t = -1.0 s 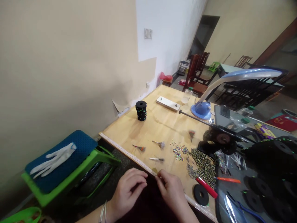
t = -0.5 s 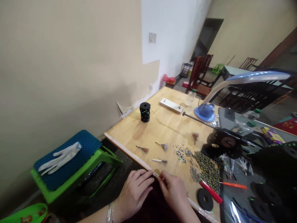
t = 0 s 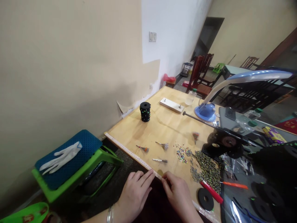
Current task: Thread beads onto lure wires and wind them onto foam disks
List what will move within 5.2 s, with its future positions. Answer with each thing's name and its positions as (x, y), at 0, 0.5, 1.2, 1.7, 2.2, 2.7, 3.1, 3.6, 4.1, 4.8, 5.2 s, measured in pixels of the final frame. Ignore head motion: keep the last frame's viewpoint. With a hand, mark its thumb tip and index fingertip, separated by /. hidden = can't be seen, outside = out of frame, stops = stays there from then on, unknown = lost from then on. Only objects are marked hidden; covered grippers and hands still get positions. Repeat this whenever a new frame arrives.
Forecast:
thin clear fishing line: (158, 176) (166, 181) (170, 184) (182, 192) (184, 191) (181, 188) (182, 187) (183, 188) (186, 189) (191, 193) (190, 194)
left hand: (148, 186)/(156, 174) (151, 185)/(156, 174) (157, 184)/(160, 177) (178, 192)/(180, 198) (178, 188)/(178, 194) (180, 189)/(179, 194) (178, 182)/(177, 189) (179, 183)/(178, 190) (186, 198)/(188, 190) (191, 200)/(190, 199) (187, 191)/(184, 196)
right hand: (164, 178)/(163, 184) (178, 189)/(179, 197) (185, 194)/(183, 201) (187, 196)/(185, 200) (189, 196)/(188, 199) (186, 193)/(184, 196) (190, 193)/(187, 194) (188, 191)/(184, 192) (191, 196)/(188, 194) (194, 196)/(190, 188) (197, 202)/(193, 201)

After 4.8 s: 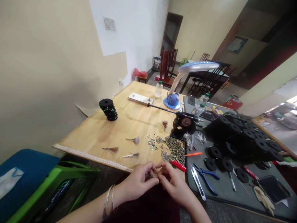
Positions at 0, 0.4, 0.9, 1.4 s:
left hand: (157, 179)/(157, 178) (155, 172)/(152, 177) (156, 173)/(152, 177) (156, 171)/(150, 175)
right hand: (160, 175)/(157, 169) (164, 178)/(161, 178) (168, 176)/(166, 181) (169, 176)/(166, 180)

